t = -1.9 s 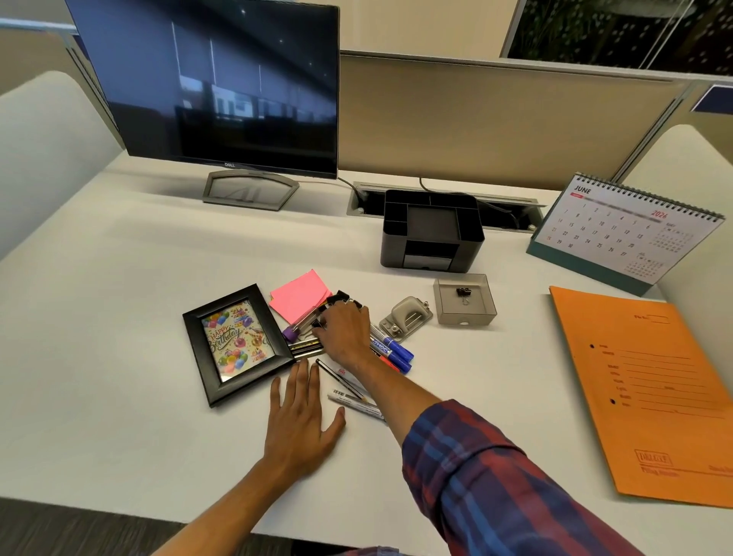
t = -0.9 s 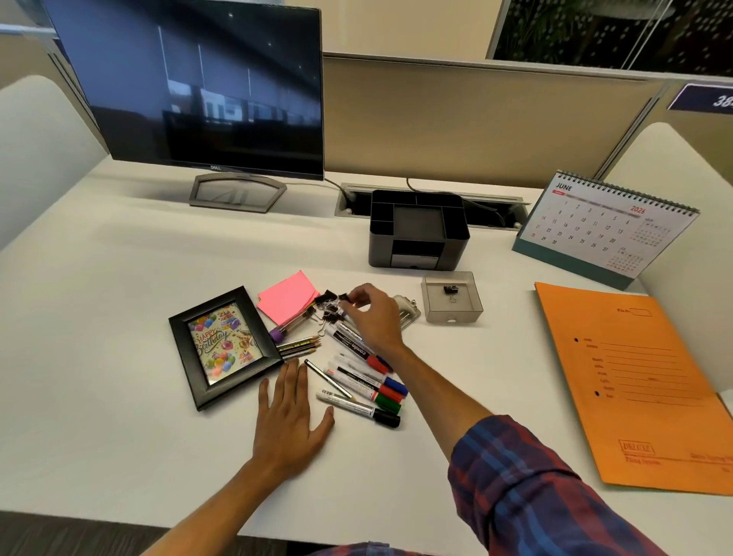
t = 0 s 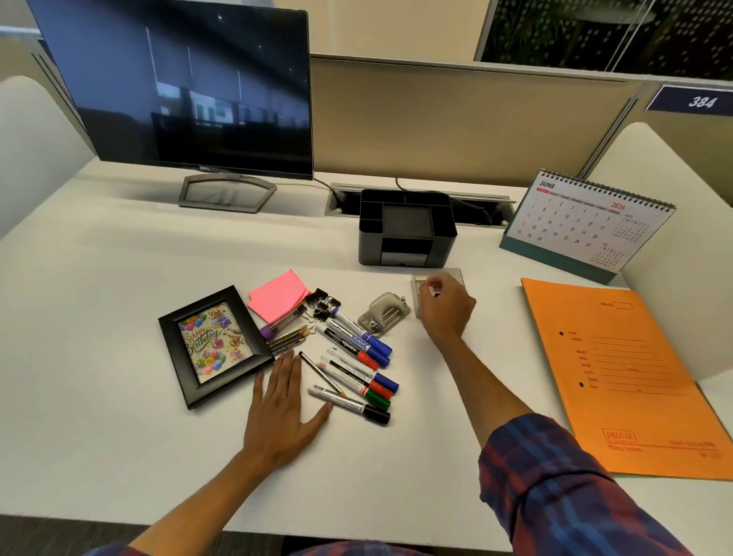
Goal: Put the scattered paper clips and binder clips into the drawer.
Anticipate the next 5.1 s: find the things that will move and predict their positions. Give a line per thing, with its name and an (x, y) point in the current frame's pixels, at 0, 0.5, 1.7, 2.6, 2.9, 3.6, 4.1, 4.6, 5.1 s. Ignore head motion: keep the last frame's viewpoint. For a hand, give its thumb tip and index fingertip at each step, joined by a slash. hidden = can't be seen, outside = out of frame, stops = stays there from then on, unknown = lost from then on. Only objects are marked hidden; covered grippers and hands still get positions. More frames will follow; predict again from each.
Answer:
black binder clip: hidden hidden hidden (379, 272) (425, 276) (422, 292) stops
right hand: (426, 280)/(431, 279) (328, 312)/(330, 300) (313, 308)/(317, 311) (390, 268)/(390, 271) (440, 273)/(440, 275) (329, 304)/(331, 297) (316, 312)/(317, 306) (317, 312)/(314, 304) (319, 322)/(314, 313)

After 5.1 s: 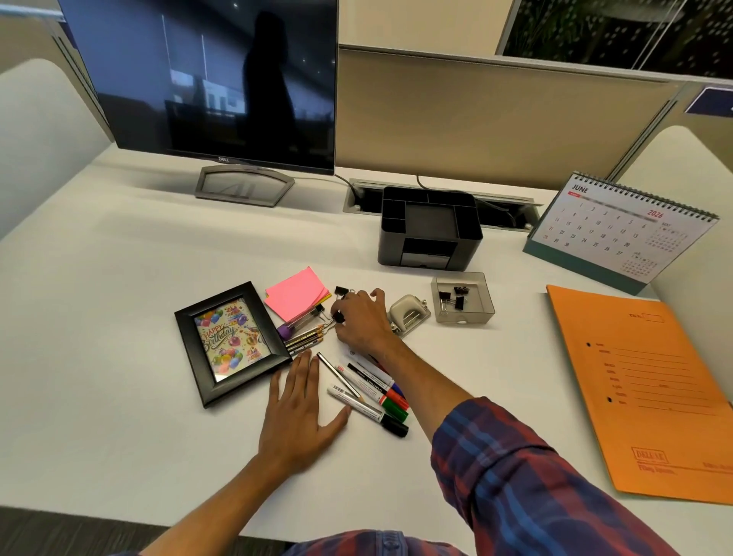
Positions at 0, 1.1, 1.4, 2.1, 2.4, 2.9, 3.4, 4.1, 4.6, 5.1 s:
black binder clip: (339, 318) (452, 283) (451, 289) (447, 304) (447, 304) (447, 304) hidden hidden hidden hidden
black binder clip: hidden (349, 314) (349, 314) (349, 314) (347, 313) (353, 298) (447, 286) hidden hidden hidden
right hand: (338, 322)/(332, 313) (455, 278)/(463, 278) (421, 283)/(430, 276) (340, 310)/(353, 308) (341, 310)/(353, 311) (344, 294)/(353, 294) (442, 281)/(454, 280) (345, 304)/(349, 291) (345, 298)/(347, 294) (344, 294)/(347, 293)

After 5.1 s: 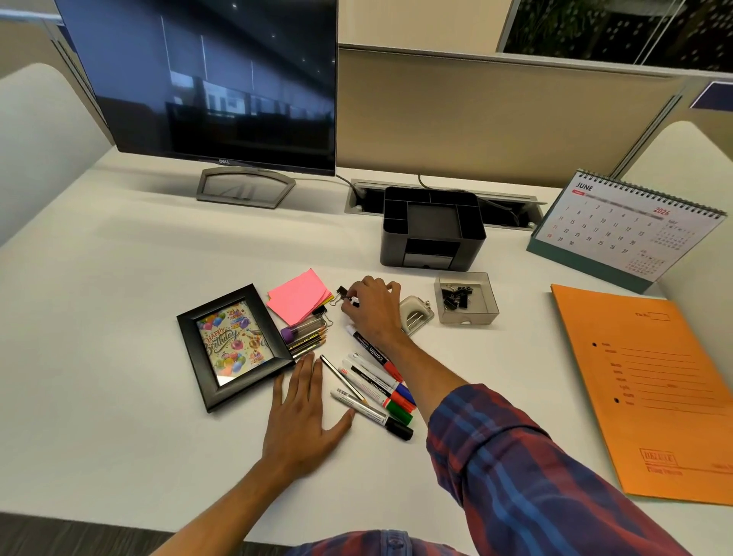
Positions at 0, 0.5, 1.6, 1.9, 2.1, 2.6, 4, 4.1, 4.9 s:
black binder clip: (352, 300) (433, 275) hidden hidden hidden hidden hidden hidden hidden
black binder clip: (360, 303) (360, 303) (357, 298) (356, 296) (369, 282) (442, 279) hidden hidden hidden
black binder clip: (342, 291) (342, 291) (342, 291) (342, 291) (342, 291) (342, 291) (345, 295) (348, 296) (438, 273)
right hand: (347, 296)/(350, 295) (427, 269)/(426, 273) (349, 297)/(364, 302) (350, 293)/(360, 294) (359, 276)/(367, 273) (431, 280)/(440, 266) (356, 302)/(344, 285) (354, 298)/(349, 288) (435, 276)/(448, 273)

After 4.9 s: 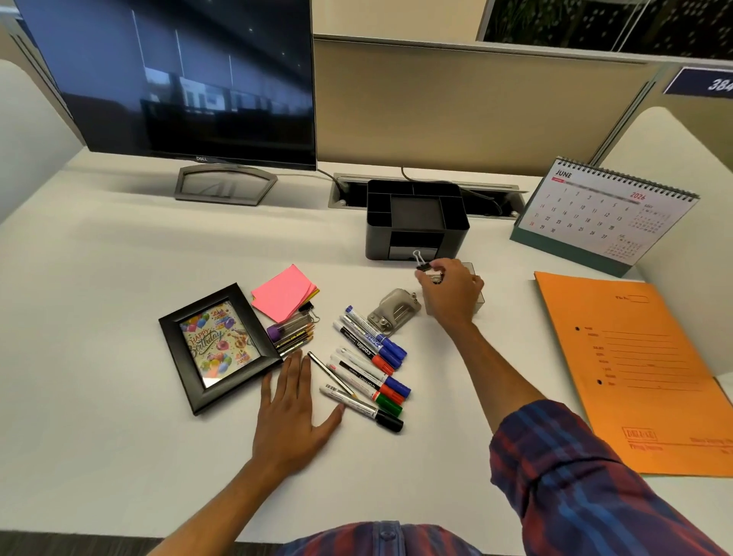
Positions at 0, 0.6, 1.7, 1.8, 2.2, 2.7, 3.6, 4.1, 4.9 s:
black binder clip: (306, 307) (306, 307) hidden hidden (301, 306) (321, 285) (450, 281) hidden hidden
left hand: (338, 402)/(307, 356) (338, 403)/(307, 357) (339, 401)/(306, 356) (339, 402)/(306, 356) (339, 401)/(306, 355) (338, 402)/(305, 354) (339, 405)/(306, 358) (332, 401)/(305, 374) (420, 329)/(400, 297)
right hand: (420, 268)/(433, 264) (393, 277)/(402, 269) (301, 300)/(311, 308) (300, 300)/(312, 306) (294, 303)/(311, 305) (312, 285)/(327, 283) (450, 284)/(462, 276) (482, 295)/(478, 297) (475, 286)/(468, 294)

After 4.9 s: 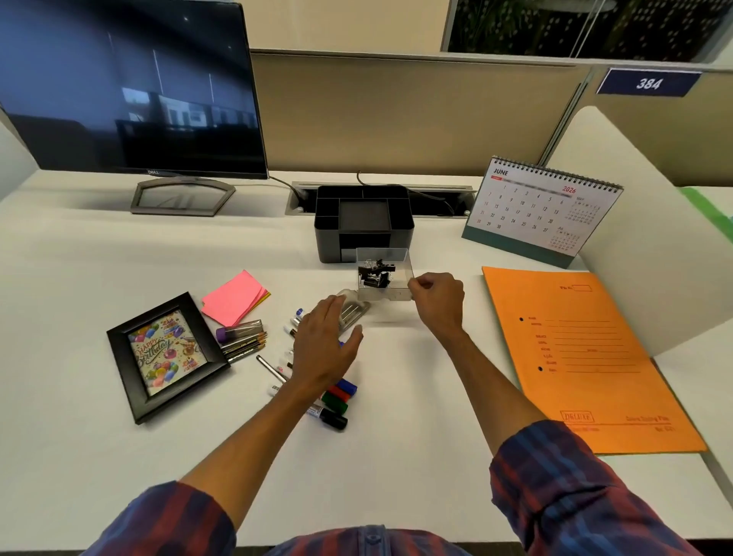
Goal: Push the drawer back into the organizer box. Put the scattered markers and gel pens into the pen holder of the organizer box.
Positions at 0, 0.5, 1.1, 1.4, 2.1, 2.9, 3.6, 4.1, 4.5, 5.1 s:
clear plastic drawer: (385, 275) (368, 262) (365, 253) (367, 246) (367, 242) stops
blue-capped marker: (326, 335) (326, 335) (326, 335) (326, 335) (326, 335) (326, 335) (326, 335) (326, 335) (322, 336) (347, 280)
left hand: (359, 326)/(342, 297) (361, 288)/(340, 271) (359, 275)/(343, 260) (351, 257)/(340, 246) (346, 235)/(336, 231) (339, 239)/(333, 222) (303, 324)/(293, 308) (282, 376)/(267, 355) (281, 393)/(258, 355) (287, 391)/(250, 350)
right hand: (416, 282)/(411, 291) (398, 266)/(394, 273) (394, 252)/(393, 257) (378, 255)/(397, 233) (384, 234)/(398, 225) (381, 230)/(399, 209) (372, 297)/(379, 288) (345, 338)/(349, 330) (341, 346)/(347, 345) (367, 279)/(367, 270)

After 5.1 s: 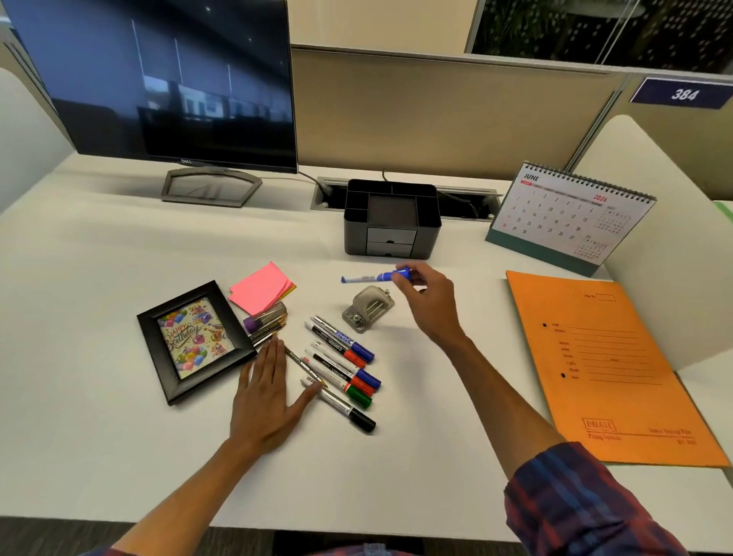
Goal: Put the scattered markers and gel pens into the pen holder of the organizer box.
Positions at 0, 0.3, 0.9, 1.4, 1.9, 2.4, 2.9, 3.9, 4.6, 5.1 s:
blue-capped marker: (378, 277) (410, 227) (435, 213) (430, 223) stops
blue-capped marker: (342, 338) (342, 338) (342, 338) (342, 338) (340, 337) (359, 317) (428, 213) (423, 222) stops
red-capped marker with black label: (336, 345) (336, 345) (336, 345) (336, 345) (336, 345) (336, 345) (336, 345) (336, 345) (333, 343) (346, 323)
right hand: (397, 277)/(397, 268) (431, 227)/(435, 217) (452, 212)/(450, 194) (394, 282)/(397, 271) (358, 347)/(361, 342) (377, 311)/(377, 306) (439, 207)/(452, 195) (407, 264)/(408, 255) (347, 349)/(355, 348) (356, 320)/(359, 318)

